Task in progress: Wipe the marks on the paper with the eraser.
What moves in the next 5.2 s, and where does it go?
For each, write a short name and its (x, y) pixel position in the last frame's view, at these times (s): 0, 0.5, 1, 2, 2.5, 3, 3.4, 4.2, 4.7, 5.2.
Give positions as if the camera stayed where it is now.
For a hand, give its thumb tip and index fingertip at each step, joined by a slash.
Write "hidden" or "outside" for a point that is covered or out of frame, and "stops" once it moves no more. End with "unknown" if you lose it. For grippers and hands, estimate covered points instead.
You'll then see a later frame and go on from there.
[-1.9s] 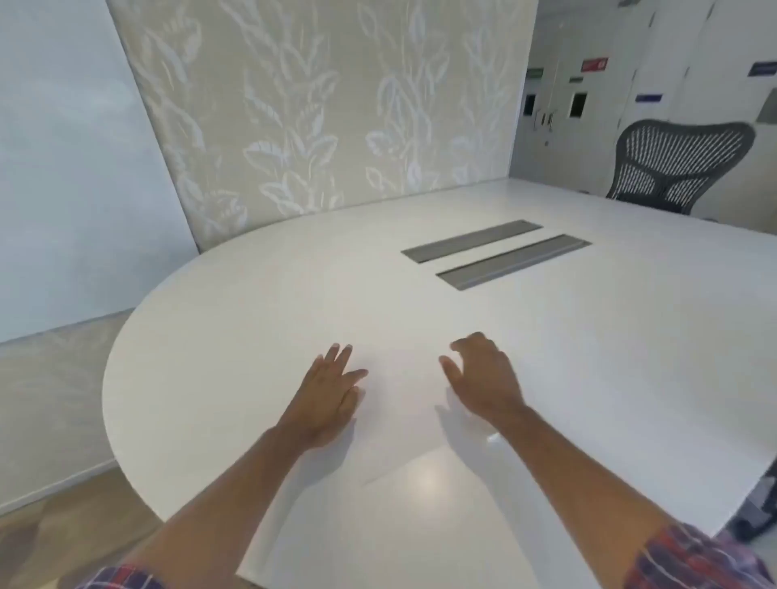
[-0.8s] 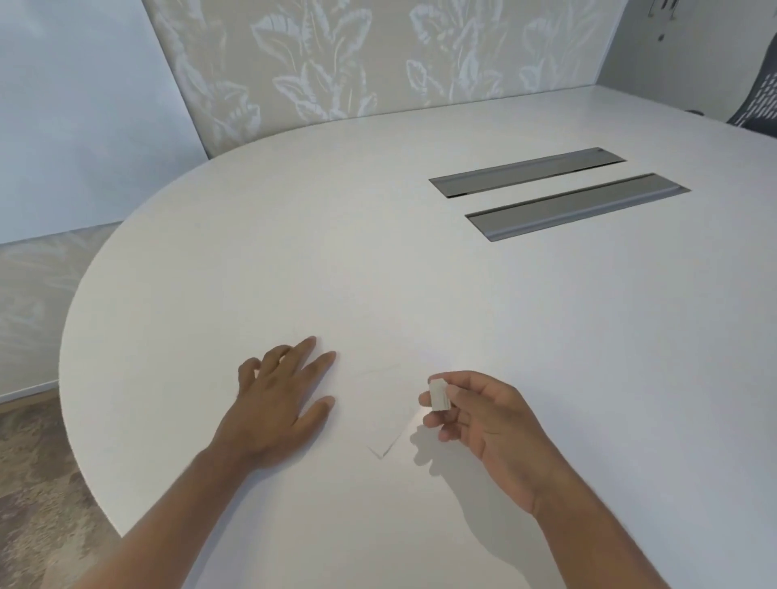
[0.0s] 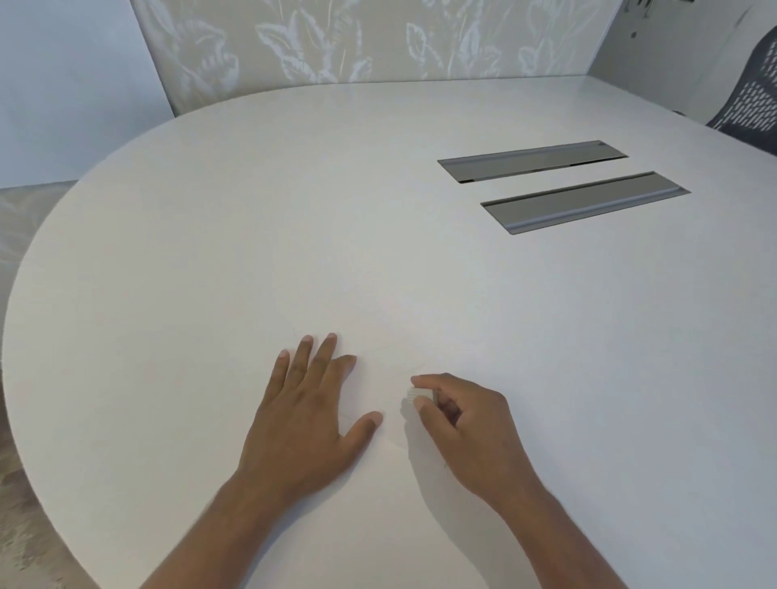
small white eraser: (435, 396) (416, 397) (400, 413) (458, 365) (437, 390) (460, 369) (437, 382) (388, 373) (385, 379) (412, 365)
left hand: (373, 410)/(354, 355) (381, 413)/(364, 344) (382, 413)/(362, 344) (383, 414)/(364, 348) (383, 414)/(363, 349) (383, 412)/(362, 348) (383, 412)/(362, 350) (388, 409)/(341, 340) stops
right hand: (424, 401)/(412, 383) (417, 400)/(412, 398) (403, 419)/(398, 417) (460, 368)/(460, 374) (441, 398)/(441, 398) (462, 374)/(461, 380) (438, 387)/(439, 392) (395, 378)/(394, 378) (391, 381)/(387, 379) (418, 364)/(418, 374)

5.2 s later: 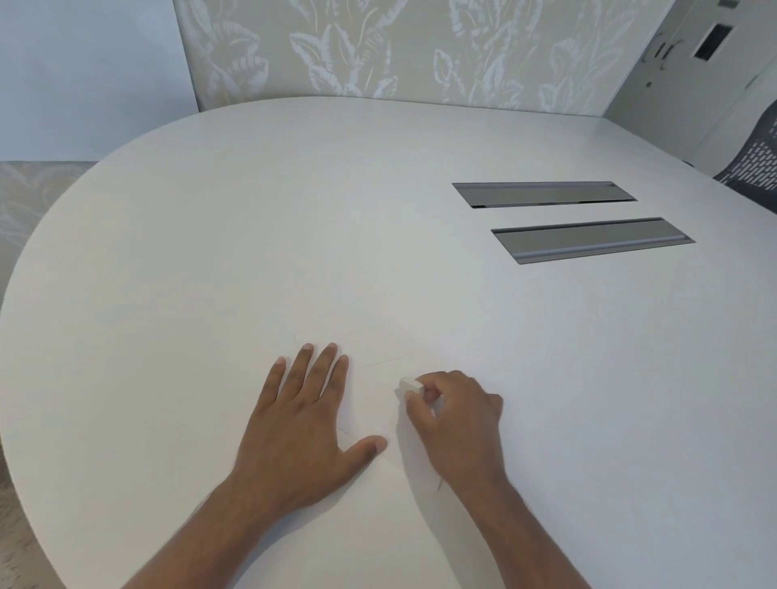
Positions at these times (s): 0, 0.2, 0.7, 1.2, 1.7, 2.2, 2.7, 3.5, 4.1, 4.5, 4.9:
white sheet of paper: (370, 387) (371, 387) (370, 387) (370, 387) (369, 389) (370, 388) (373, 395) (363, 425) (368, 426) (372, 427) (375, 427)
small white eraser: (412, 386) (426, 378) (426, 376) (387, 400) (401, 388) (425, 375) (431, 372) (371, 423) (379, 417) (383, 422) (430, 400)
left hand: (383, 433)/(342, 349) (383, 432)/(342, 349) (384, 432)/(342, 347) (383, 427)/(342, 350) (383, 431)/(341, 351) (384, 432)/(342, 348) (389, 437)/(344, 351) (357, 467)/(315, 376) stops
right hand: (417, 385)/(416, 395) (430, 375)/(432, 385) (430, 376)/(429, 383) (388, 400)/(390, 409) (408, 388)/(404, 394) (430, 378)/(430, 383) (430, 375)/(432, 381) (374, 426)/(377, 426) (382, 418)/(383, 424) (387, 423)/(390, 430) (428, 402)/(433, 414)

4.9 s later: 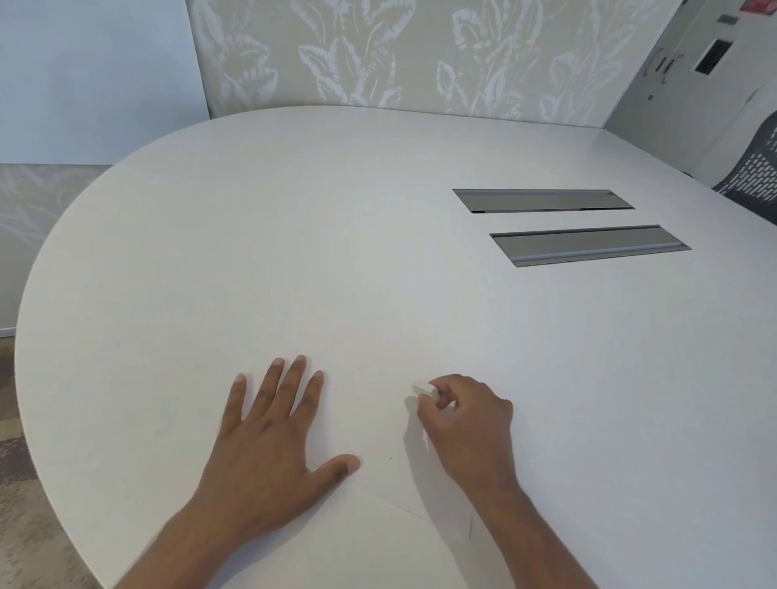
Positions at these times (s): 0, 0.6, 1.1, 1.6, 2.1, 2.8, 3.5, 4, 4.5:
white sheet of paper: (373, 414) (372, 413) (373, 412) (387, 428) stops
small white eraser: (426, 390) (403, 394) (429, 363) (394, 387) (381, 394) (380, 389) (385, 389) (388, 385) (421, 358)
left hand: (356, 454)/(318, 369) (356, 450)/(317, 367) (357, 450)/(318, 365) (378, 487)/(333, 410) (373, 479)/(323, 396) stops
right hand: (424, 392)/(428, 403) (408, 396)/(416, 407) (435, 364)/(444, 380) (394, 394)/(397, 399) (381, 396)/(392, 411) (384, 390)/(398, 408) (387, 390)/(396, 405) (392, 389)/(401, 401) (425, 359)/(433, 375)

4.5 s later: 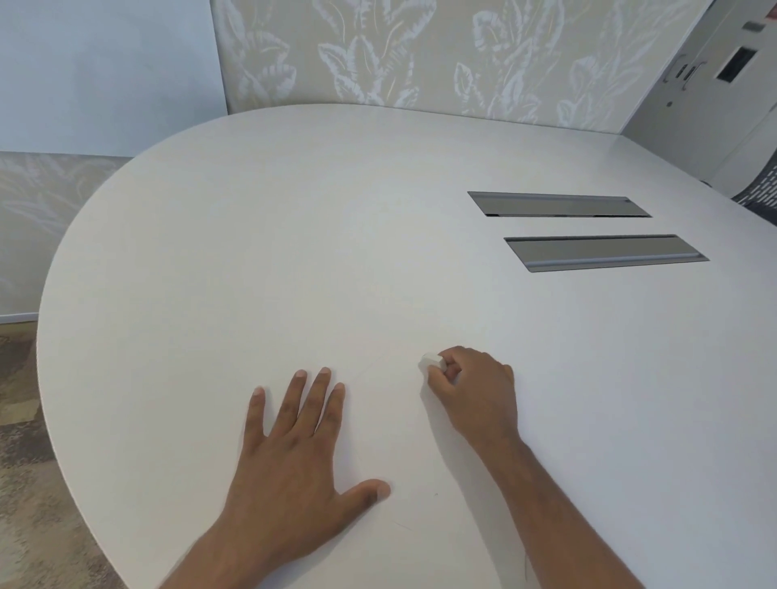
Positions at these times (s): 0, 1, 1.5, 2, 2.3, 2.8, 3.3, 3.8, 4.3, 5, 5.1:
white sheet of paper: (392, 431) (386, 431) (384, 432) (383, 431) (382, 431) (383, 430) (384, 431) (384, 431) (349, 427) (323, 438) (322, 439)
small white eraser: (433, 361) (392, 376) (359, 376) (371, 362) (373, 367) (386, 350) (371, 363) (379, 353) (400, 372) (354, 438) (360, 422)
left hand: (385, 481)/(335, 397) (385, 478)/(330, 384) (389, 477)/(331, 376) (387, 476)/(328, 374) (389, 477)/(331, 374) (390, 478)/(330, 375) (387, 479)/(330, 383) (386, 483)/(330, 388) (376, 463)/(335, 357) (369, 476)/(323, 366) (368, 476)/(324, 367)
right hand: (438, 362)/(446, 379) (397, 380)/(400, 391) (368, 376)/(378, 394) (378, 363)/(383, 375) (377, 371)/(377, 375) (394, 350)/(398, 363) (382, 364)/(386, 373) (386, 353)/(389, 359) (400, 381)/(398, 372) (360, 441)/(357, 436) (362, 425)/(362, 422)

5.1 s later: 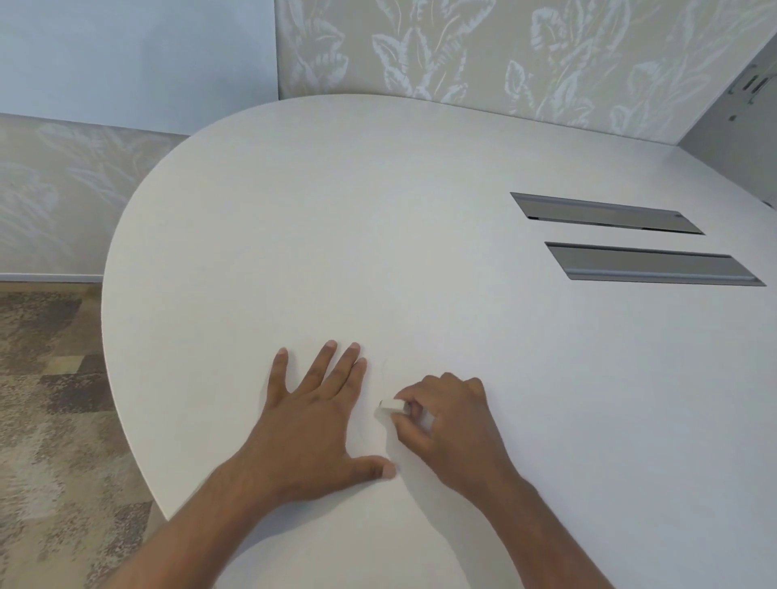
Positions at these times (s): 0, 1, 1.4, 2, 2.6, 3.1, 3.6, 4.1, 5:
small white eraser: (393, 406) (389, 405) (390, 402) (388, 384) (399, 351) (424, 341) (385, 368) (389, 352) (403, 337)
right hand: (395, 409)/(394, 406) (392, 406)/(393, 407) (395, 406)/(397, 408) (395, 385)/(396, 390) (405, 351)/(403, 357) (421, 341)/(428, 353) (387, 365)/(394, 374) (394, 348)/(398, 358) (410, 338)/(410, 341)

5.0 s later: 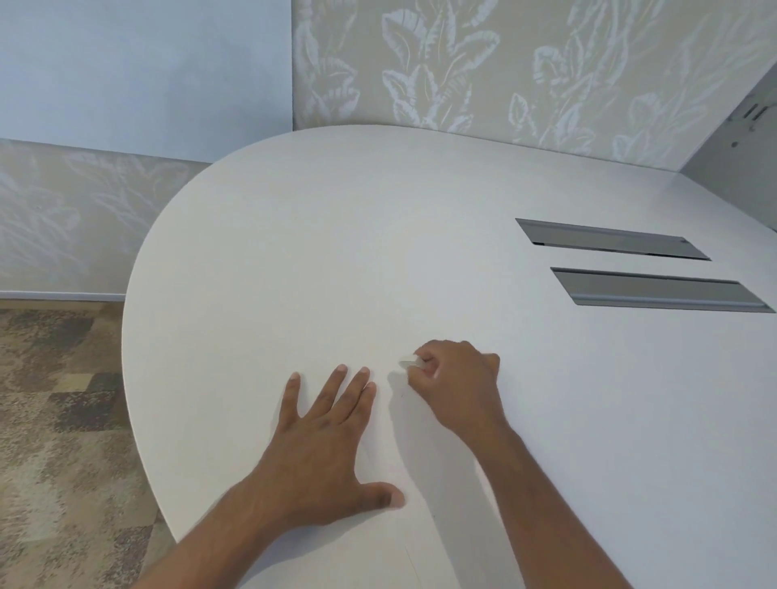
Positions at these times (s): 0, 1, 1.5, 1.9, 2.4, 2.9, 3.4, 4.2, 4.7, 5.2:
white sheet of paper: (363, 444) (451, 464) (479, 480) (475, 474) (470, 473) (470, 475) (473, 474) (472, 467) stops
small white eraser: (412, 362) (574, 508) (552, 559) (535, 551) (540, 543) (516, 581) (549, 545) (541, 497) (550, 487) (558, 490)
left hand: (406, 488)/(372, 374) (407, 431)/(415, 346) (513, 560)/(518, 515) (506, 555)/(508, 497) (482, 539)/(508, 496) (479, 540)/(506, 497) (492, 545)/(517, 499) (504, 552)/(509, 481) stops
right hand: (418, 363)/(418, 366) (574, 523)/(566, 512) (549, 577)/(552, 574) (535, 557)/(551, 578) (538, 550)/(554, 569) outside (547, 559)/(550, 558) (545, 500)/(551, 515) (552, 485)/(562, 510) (559, 492)/(564, 511)

